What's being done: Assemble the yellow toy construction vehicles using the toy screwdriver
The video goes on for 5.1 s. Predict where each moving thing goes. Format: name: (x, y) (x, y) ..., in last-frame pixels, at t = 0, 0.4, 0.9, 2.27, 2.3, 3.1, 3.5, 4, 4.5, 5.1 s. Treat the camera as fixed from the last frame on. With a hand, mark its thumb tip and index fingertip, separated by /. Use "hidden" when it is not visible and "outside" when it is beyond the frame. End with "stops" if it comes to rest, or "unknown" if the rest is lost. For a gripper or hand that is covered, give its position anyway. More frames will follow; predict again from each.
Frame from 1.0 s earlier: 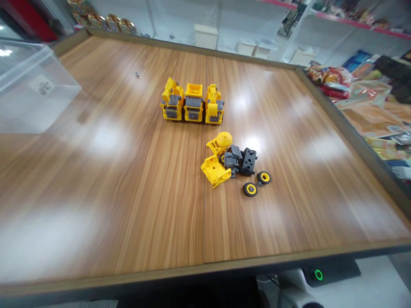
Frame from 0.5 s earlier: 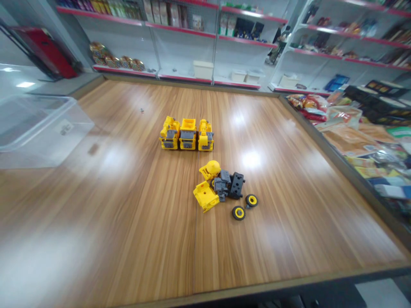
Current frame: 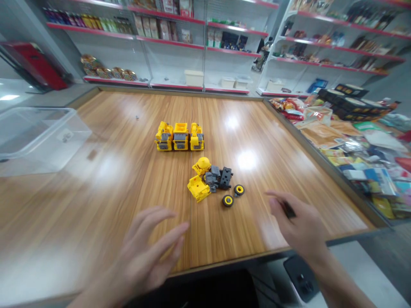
black toy chassis: (226, 178) (226, 178) (222, 185) (192, 211) (192, 211) (188, 213) (188, 214) (189, 218) (186, 217) (184, 220)
yellow toy cab: (198, 188) (198, 188) (195, 185) (191, 181) stops
black toy screwdriver: (286, 208) (256, 190) (233, 177) (211, 194) (211, 194) (234, 197) (221, 202) (216, 204) (218, 198) (217, 202)
black and yellow toy wheel: (228, 201) (228, 201) (228, 201) hidden hidden (227, 201) (208, 202) (204, 204) (201, 204) (200, 206)
left hand: (176, 238)/(187, 225) (203, 203)/(197, 169) (192, 196)/(194, 186) (197, 208)/(200, 202) (197, 208)/(200, 202) (197, 202)/(199, 206) (194, 198)/(201, 202) (197, 200)/(203, 207) (196, 197)/(202, 207) (198, 201)/(201, 206)
right hand: (271, 204)/(266, 196) (234, 177)/(223, 168) (233, 185)/(227, 176) (208, 197)/(203, 190) (208, 198)/(202, 190) (229, 211)/(225, 198) (208, 212)/(206, 198) (205, 214)/(201, 196) (212, 203)/(207, 200) (210, 206)/(206, 205)

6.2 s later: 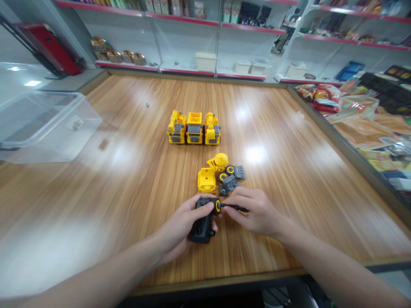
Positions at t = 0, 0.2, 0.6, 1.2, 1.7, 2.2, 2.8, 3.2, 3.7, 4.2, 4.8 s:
black toy screwdriver: (238, 208) (237, 208) (236, 207) (230, 207) (235, 211) (238, 216) (238, 214) (237, 215) (236, 214) (236, 215) hidden
left hand: (214, 203)/(216, 199) (214, 202)/(215, 198) (217, 202)/(215, 199) (217, 205)/(216, 202) (216, 208)/(214, 203) (217, 210)/(217, 204) (219, 211)/(219, 205) (217, 210)/(218, 204) (218, 210)/(217, 204) (219, 213)/(217, 205) (220, 219)/(216, 207)
right hand: (228, 209)/(225, 208) (228, 208)/(224, 207) (227, 207)/(225, 209) (224, 209)/(226, 212) (228, 215)/(227, 215) (227, 215)/(227, 217) (229, 217)/(227, 215) (228, 217)/(226, 214) (227, 215)/(226, 215) (226, 215)/(228, 219) (223, 217)/(233, 223)

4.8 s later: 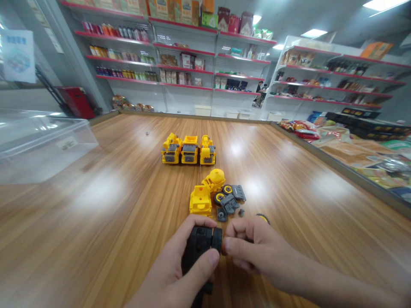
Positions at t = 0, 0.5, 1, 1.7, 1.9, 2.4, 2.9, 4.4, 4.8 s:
left hand: (219, 246)/(213, 233) (217, 258)/(214, 235) (217, 260)/(214, 237) (218, 244)/(215, 237) (216, 242)/(214, 240) (220, 242)/(216, 240) (220, 250)/(215, 238) (218, 250)/(211, 248) (222, 255)/(212, 244)
right hand: (222, 243)/(238, 255) (220, 245)/(236, 257) (222, 247)/(235, 255) (227, 254)/(234, 260) (229, 254)/(234, 261) (229, 251)/(234, 260) (230, 243)/(230, 246) (230, 250)/(228, 251) (229, 253)/(229, 255)

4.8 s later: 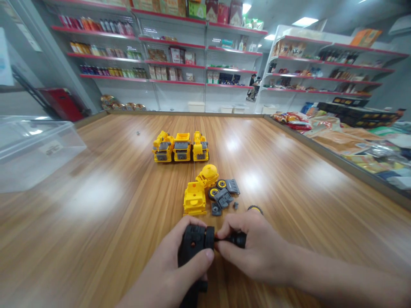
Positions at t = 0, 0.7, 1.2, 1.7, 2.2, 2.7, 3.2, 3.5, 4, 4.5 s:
black toy chassis: (193, 260) (189, 256) (192, 266) (190, 264) (192, 269) stops
black toy screwdriver: (236, 240) (239, 221) (236, 235) (237, 234) (236, 242) (235, 246) (235, 245) (235, 245) (236, 246) (238, 247)
black and yellow toy wheel: (209, 238) (202, 227) (211, 236) (208, 234) (211, 242) stops
left hand: (214, 247)/(206, 238) (204, 224)/(207, 229) (209, 231)/(214, 239) (205, 223)/(208, 238) (211, 236)/(207, 246) (212, 238)/(206, 249) (211, 236)/(208, 248) (212, 235)/(208, 247) (210, 232)/(207, 247) (212, 236)/(207, 247)
right hand: (223, 245)/(222, 247) (222, 224)/(222, 225) (214, 255)/(206, 231) (222, 238)/(225, 243) (225, 250)/(230, 255) (228, 249)/(230, 259) (227, 246)/(228, 256) (226, 244)/(225, 250) (226, 245)/(225, 252) (226, 246)/(228, 256)

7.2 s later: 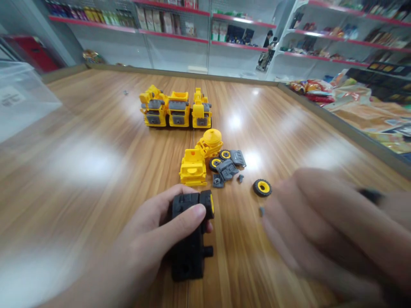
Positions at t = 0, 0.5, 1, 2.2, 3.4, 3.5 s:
black toy chassis: (188, 237) (232, 216) (238, 208) (218, 185) (202, 193) (201, 193)
black toy screwdriver: (371, 199) (270, 163) (264, 169) (273, 182) (262, 206) (260, 204)
black and yellow toy wheel: (207, 205) (245, 206) (218, 186) hidden hidden hidden
black and yellow toy wheel: (262, 187) (262, 187) (256, 168) (245, 171) (233, 201) (233, 202)
left hand: (209, 211)/(206, 211) (250, 230)/(238, 197) (233, 202)/(223, 185) (225, 186)/(236, 179) (216, 226)/(222, 190) (214, 228)/(222, 191)
right hand: (302, 214)/(273, 229) (251, 167)/(257, 170) (250, 171)/(254, 168) (253, 191)/(231, 165) (258, 228)/(263, 215) (255, 217)/(259, 214)

